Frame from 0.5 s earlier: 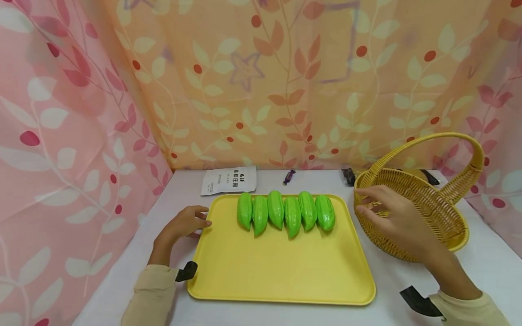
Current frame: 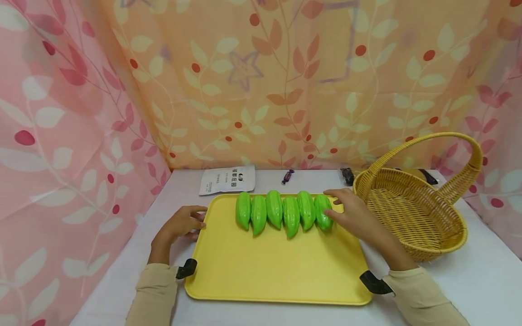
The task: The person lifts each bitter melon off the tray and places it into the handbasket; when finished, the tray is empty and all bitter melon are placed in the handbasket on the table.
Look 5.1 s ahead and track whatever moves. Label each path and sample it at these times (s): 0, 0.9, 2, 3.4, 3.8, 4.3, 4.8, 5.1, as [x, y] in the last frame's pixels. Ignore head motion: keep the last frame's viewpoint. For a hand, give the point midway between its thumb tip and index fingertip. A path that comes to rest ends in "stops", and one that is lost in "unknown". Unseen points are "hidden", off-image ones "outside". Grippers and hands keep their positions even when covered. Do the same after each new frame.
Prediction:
green bitter melon: [323, 212] [323, 212] [343, 205] [397, 202] [394, 201] [388, 202] [378, 204] [376, 206]
right hand: [324, 202] [320, 203] [338, 193] [396, 186] [393, 189] [388, 191] [376, 194] [373, 195]

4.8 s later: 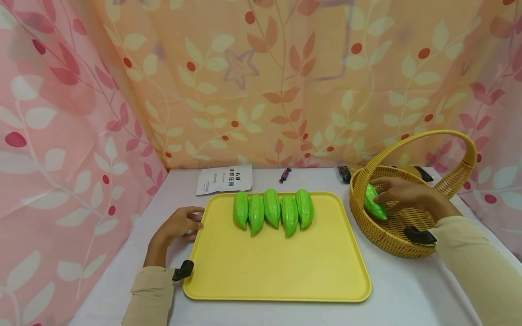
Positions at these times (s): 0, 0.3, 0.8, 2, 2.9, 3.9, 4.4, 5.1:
right hand: [372, 192] [370, 192] [370, 191] [397, 181] [334, 200] [309, 201] stops

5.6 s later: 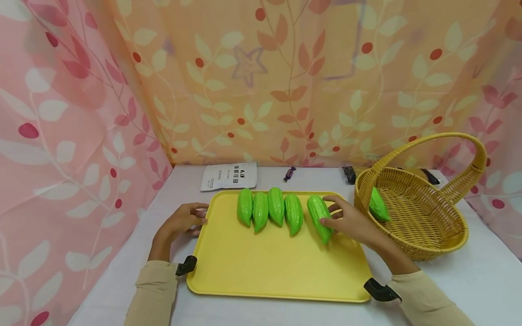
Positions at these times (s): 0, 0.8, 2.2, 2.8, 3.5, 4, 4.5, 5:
green bitter melon: [320, 219] [366, 224] [401, 196] [399, 193] [392, 198] stops
right hand: [320, 210] [370, 213] [406, 188] [403, 184] [396, 190] [393, 191] [397, 188] [404, 186]

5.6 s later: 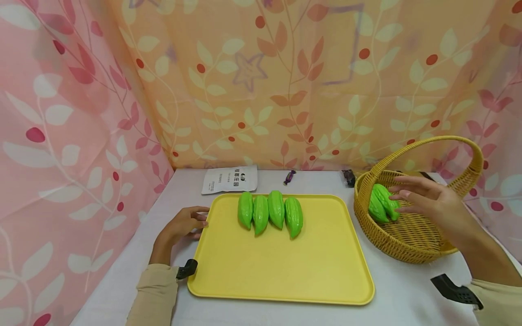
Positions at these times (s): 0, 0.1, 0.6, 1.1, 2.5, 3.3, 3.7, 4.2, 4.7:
green bitter melon: [294, 217] [294, 217] [294, 217] [294, 217] [294, 216] [294, 217] [300, 220] [318, 222] [347, 225]
right hand: [399, 189] [397, 189] [376, 193] [347, 197] [296, 205] [294, 206] [300, 208] [316, 210] [348, 211]

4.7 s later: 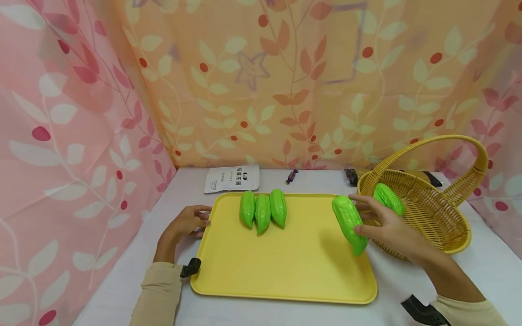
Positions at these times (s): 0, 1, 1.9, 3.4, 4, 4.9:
green bitter melon: [350, 225] [423, 214] [419, 193] [407, 198] stops
right hand: [350, 210] [427, 202] [425, 182] [414, 191] [412, 190] [404, 191]

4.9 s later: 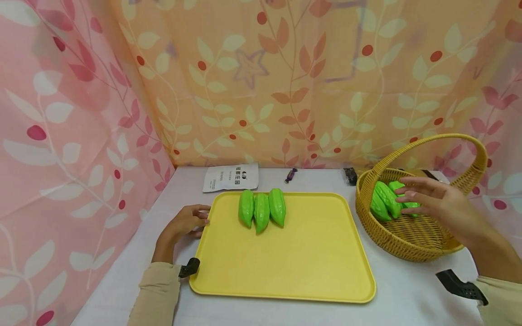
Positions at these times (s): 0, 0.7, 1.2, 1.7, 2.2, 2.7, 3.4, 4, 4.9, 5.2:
green bitter melon: [277, 206] [277, 206] [277, 206] [277, 206] [277, 206] [277, 207] [278, 207] [282, 210] [299, 214] [311, 215]
right hand: [403, 190] [354, 199] [321, 201] [296, 200] [284, 203] [280, 207] [279, 210] [277, 209] [292, 205] [305, 205]

